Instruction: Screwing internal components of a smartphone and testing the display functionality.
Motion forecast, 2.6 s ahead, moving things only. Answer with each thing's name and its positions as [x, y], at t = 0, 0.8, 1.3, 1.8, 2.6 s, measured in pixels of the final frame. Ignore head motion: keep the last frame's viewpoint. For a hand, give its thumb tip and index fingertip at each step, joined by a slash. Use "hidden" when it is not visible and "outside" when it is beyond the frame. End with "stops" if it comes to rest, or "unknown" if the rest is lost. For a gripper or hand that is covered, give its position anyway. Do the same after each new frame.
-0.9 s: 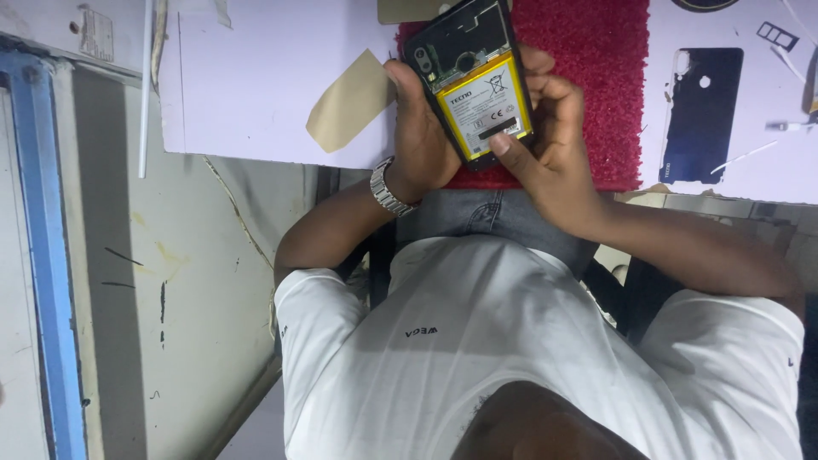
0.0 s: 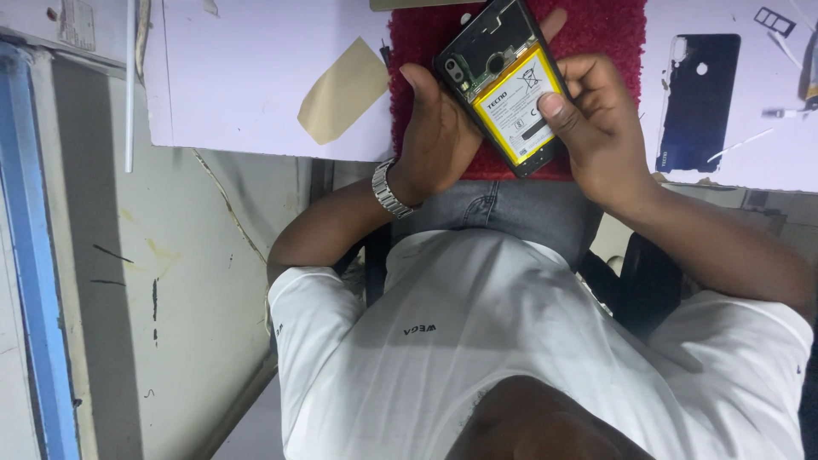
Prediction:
opened smartphone with exposed yellow-edged battery: [506, 87] [521, 126] [511, 116] [507, 110] [514, 114]
left hand: [407, 68]/[514, 31] [257, 46]/outside [242, 18]/outside [405, 34]/[382, 24] [335, 75]/[298, 76]
right hand: [546, 97]/[548, 80] [549, 119]/[545, 106] [538, 100]/[536, 93] [536, 100]/[542, 75] [619, 76]/[643, 38]

